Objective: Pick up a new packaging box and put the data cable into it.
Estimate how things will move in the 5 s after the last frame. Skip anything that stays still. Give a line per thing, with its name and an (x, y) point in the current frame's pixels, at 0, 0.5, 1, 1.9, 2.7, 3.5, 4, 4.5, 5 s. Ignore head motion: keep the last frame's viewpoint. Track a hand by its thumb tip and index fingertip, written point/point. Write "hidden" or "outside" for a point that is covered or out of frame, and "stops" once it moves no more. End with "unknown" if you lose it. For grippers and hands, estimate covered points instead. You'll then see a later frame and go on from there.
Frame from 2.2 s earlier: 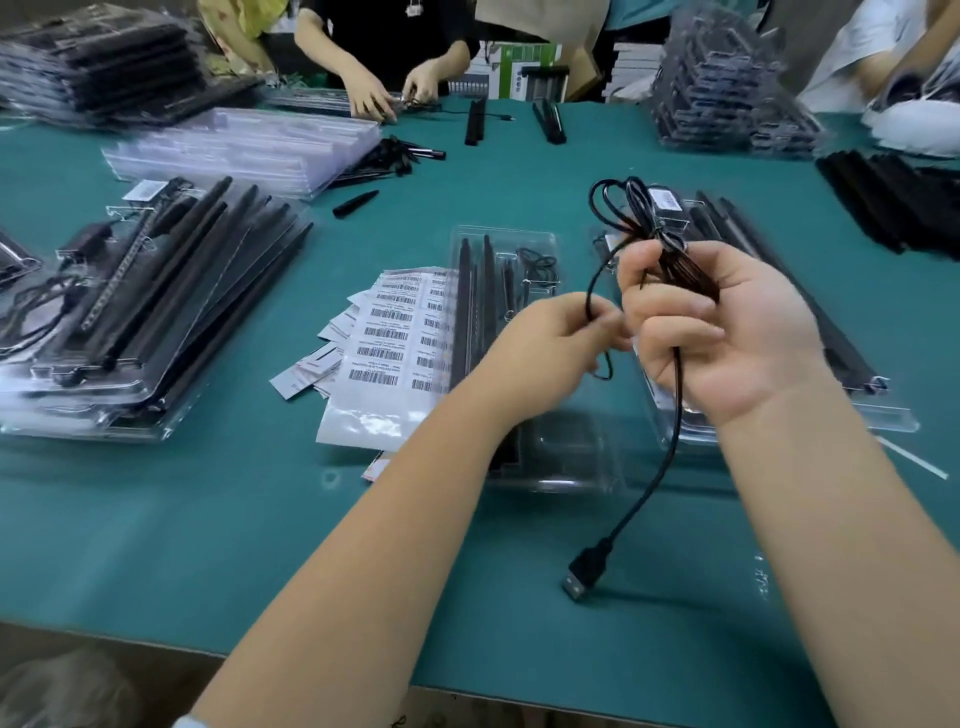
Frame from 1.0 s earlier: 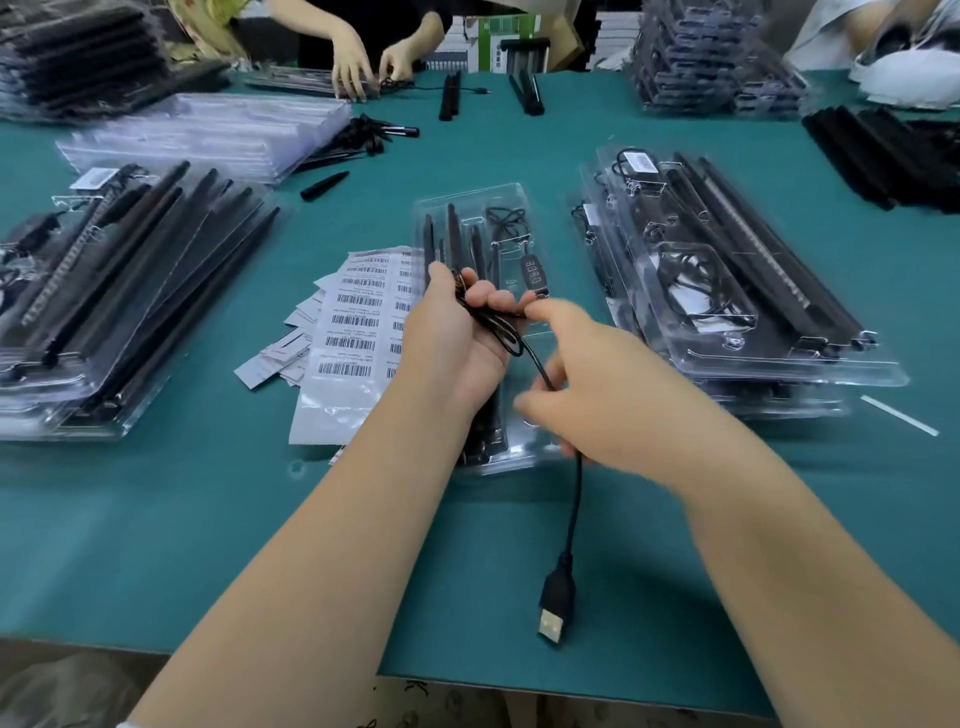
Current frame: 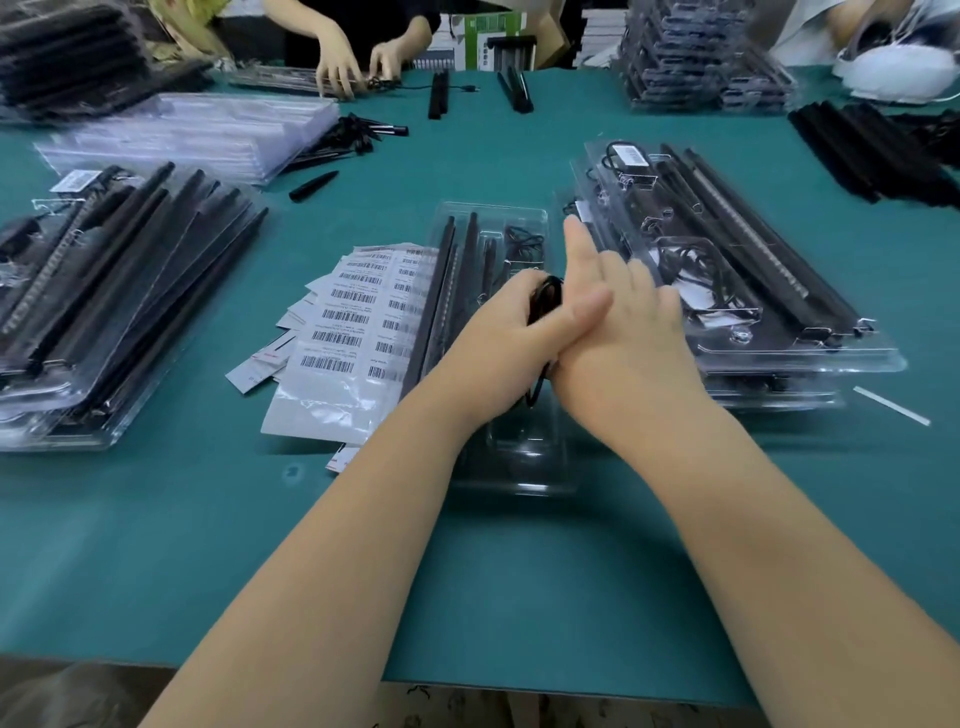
black USB cable: (543, 330) (539, 352) (496, 332) (530, 338) (591, 303) (599, 322) (566, 339) (535, 355) (535, 370)
left hand: (608, 275)/(571, 326) (610, 333)/(579, 366) (534, 309)/(529, 294) (536, 254)/(569, 290) (582, 508)/(531, 359) (517, 362)/(524, 321) (535, 377)/(531, 321) (568, 392)/(543, 331) (587, 442)/(553, 348)
right hand: (565, 319)/(575, 203) (581, 317)/(574, 220) (584, 287)/(545, 265) (528, 349)/(504, 345) (574, 288)/(564, 288) (586, 298)/(582, 299) (517, 357)/(525, 358) (543, 368)/(548, 384) (590, 433)/(571, 341)

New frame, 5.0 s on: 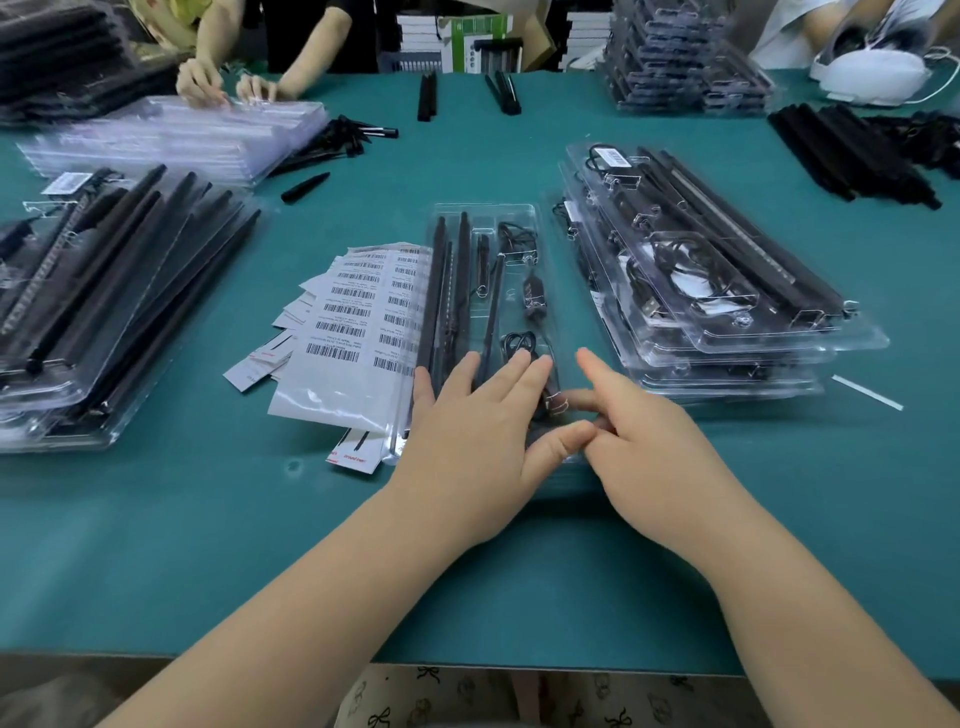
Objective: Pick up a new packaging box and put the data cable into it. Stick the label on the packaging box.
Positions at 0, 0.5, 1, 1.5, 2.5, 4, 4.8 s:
black USB cable: (528, 363) (528, 367) (530, 371) (526, 371) (524, 377) (535, 384) (492, 366)
white instruction card: hidden hidden hidden (256, 361) (230, 333) (615, 410) (537, 360)
left hand: (580, 430)/(545, 343) (583, 468)/(550, 356) (563, 467)/(541, 355) (559, 463)/(539, 378) (190, 338)/(189, 369) (573, 454)/(536, 360) (547, 405)/(533, 345)
right hand: (582, 423)/(563, 335) (580, 404)/(556, 400) (560, 411)/(550, 348) (557, 418)/(525, 351) (556, 416)/(528, 352) (606, 419)/(674, 309) (532, 380)/(566, 336)

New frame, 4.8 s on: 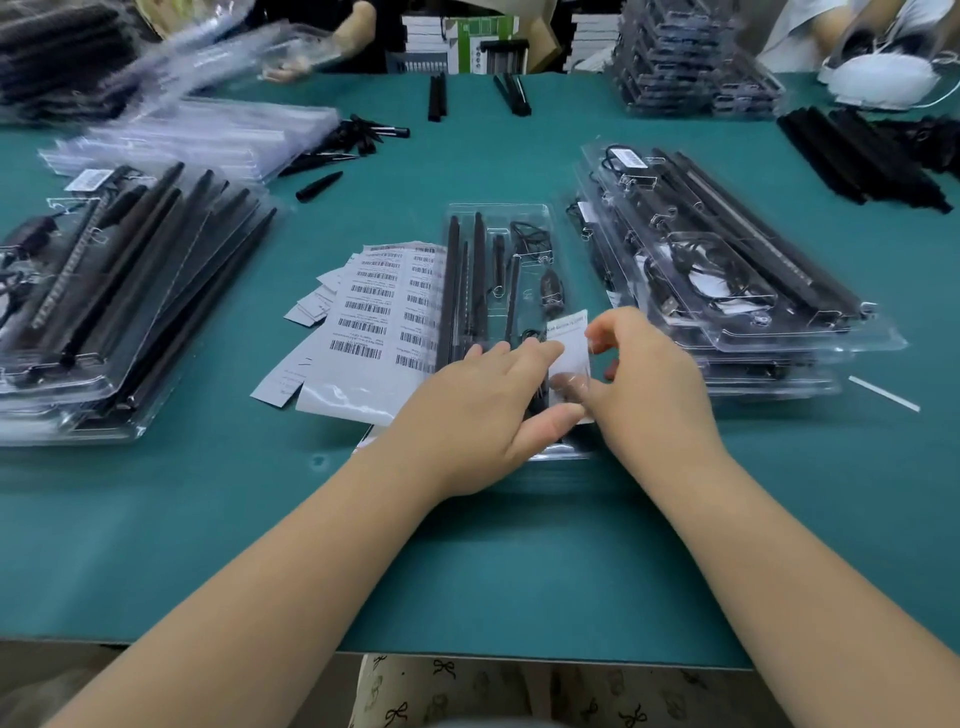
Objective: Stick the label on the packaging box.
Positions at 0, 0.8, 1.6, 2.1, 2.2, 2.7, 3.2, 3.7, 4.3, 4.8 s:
white instruction card: (569, 357) (557, 366) (550, 347) (534, 357) stops
left hand: (571, 403)/(554, 344) (592, 430)/(550, 349) (580, 444)/(563, 373) (593, 464)/(565, 347) (593, 464)/(567, 345) (595, 459)/(568, 343) (595, 458)/(566, 342) stops
right hand: (552, 378)/(588, 335) (549, 382)/(606, 283) (558, 353)/(565, 320) (548, 316)/(554, 318) (548, 299)/(558, 318) (524, 299)/(566, 258) (524, 294)/(579, 275) (559, 266)/(535, 283) (525, 275)/(556, 283) (527, 272)/(570, 292)

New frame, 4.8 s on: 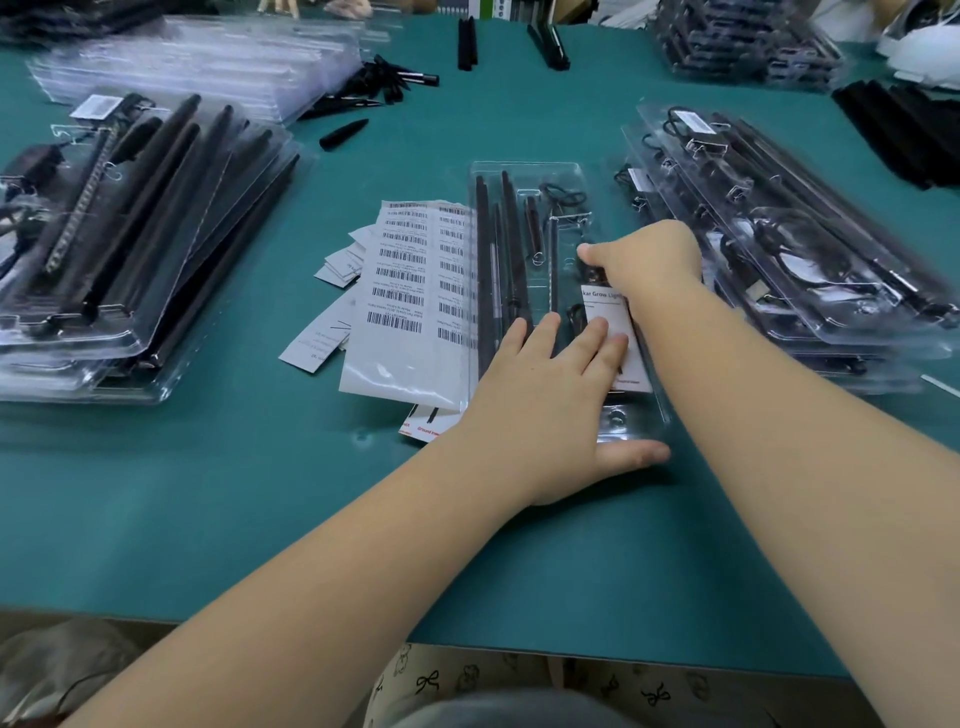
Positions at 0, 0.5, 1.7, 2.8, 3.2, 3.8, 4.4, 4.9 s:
black USB cable: (579, 324) (579, 324) (579, 324) (579, 324) (579, 324) (588, 312) (625, 320) (579, 327)
clear blister pack with black rods: (547, 297) (550, 292) (534, 293) (532, 292) (534, 289) (557, 283) (582, 274) (698, 230)
white instruction card: (617, 339) (617, 339) (617, 339) (617, 339) (617, 339) (630, 319) (662, 302) (749, 180)
left hand: (663, 442)/(625, 315) (664, 444)/(626, 314) (661, 433)/(617, 314) (659, 432)/(618, 311) (653, 432)/(609, 310) (660, 413)/(595, 286) (640, 340)/(618, 300) (587, 171)/(578, 195)
right hand: (578, 241)/(625, 266) (594, 226)/(605, 229) (588, 235)/(583, 238) (601, 254)/(579, 259) (605, 276)/(591, 291) (601, 376)/(629, 415) (624, 370)/(659, 397) (735, 264)/(800, 287)

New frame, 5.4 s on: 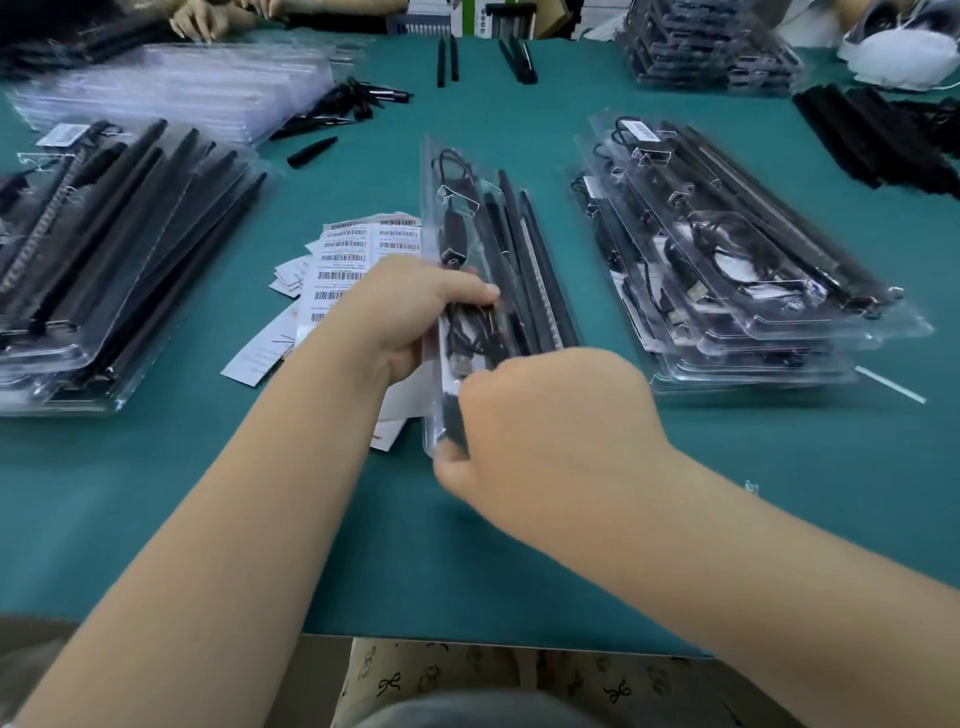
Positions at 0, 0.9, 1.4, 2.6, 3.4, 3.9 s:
black USB cable: (474, 336) (438, 412) (438, 419) (469, 542) (466, 407) (458, 435)
clear blister pack with black rods: (498, 293) (494, 331) (492, 339) (453, 414) (514, 321) (501, 351)
white instruction card: (454, 360) (424, 416) (424, 426) (440, 556) (447, 412) (443, 442)
left hand: (492, 303)/(487, 290) (445, 283)/(431, 285) (441, 282)/(437, 288) (272, 216)/(283, 228) (418, 219)/(407, 253) (395, 225)/(416, 246)
right hand: (431, 462)/(503, 430) (501, 364)/(515, 347) (514, 373)/(518, 353) (510, 446)/(494, 429) (549, 357)/(540, 338) (539, 378)/(529, 365)

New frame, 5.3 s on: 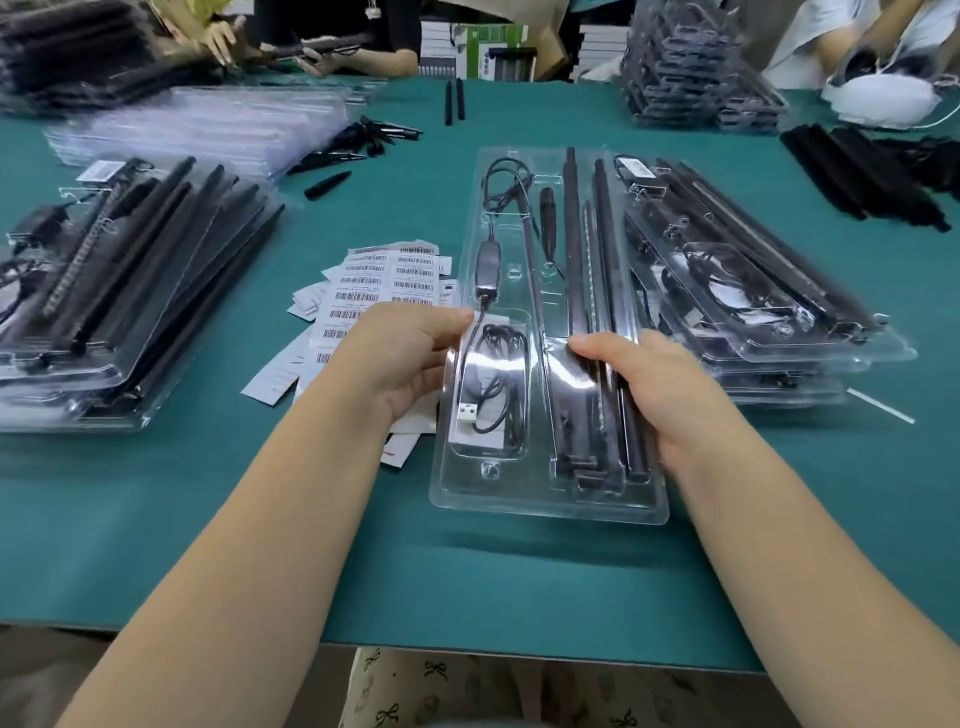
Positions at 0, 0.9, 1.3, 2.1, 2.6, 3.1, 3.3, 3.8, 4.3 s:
black USB cable: (495, 383) (515, 406) (515, 406) (515, 406) (515, 406) (515, 406) (515, 406) (515, 406) hidden
clear blister pack with black rods: (549, 330) (548, 360) (538, 369) (538, 369) (538, 369) (538, 369) (538, 369) (524, 350) (520, 349)
white instruction card: (483, 387) (501, 413) (501, 413) (501, 413) (501, 413) (501, 413) (501, 413) hidden hidden
sheet of barcode labels: (375, 308) (375, 338) (419, 304) (445, 290) (385, 287) (331, 312) stops
single barcode sticker: hidden hidden hidden (467, 264) (506, 230) (457, 256) (478, 231) (496, 254) (490, 256)
left hand: (473, 322)/(477, 332) (388, 378)/(323, 370) (374, 301)/(417, 277) (413, 286)/(454, 267) (317, 259)/(297, 237) (447, 268)/(455, 279) (453, 280)/(465, 281) (565, 379)/(496, 310) (572, 404)/(516, 317)
right hand: (561, 338)/(589, 342) (465, 442)/(466, 367) (457, 284)/(438, 251) (452, 244)/(452, 265) (536, 211)/(521, 221) (473, 236)/(479, 245) (483, 201)/(490, 210) (493, 230)/(517, 240) (505, 235)/(529, 238)

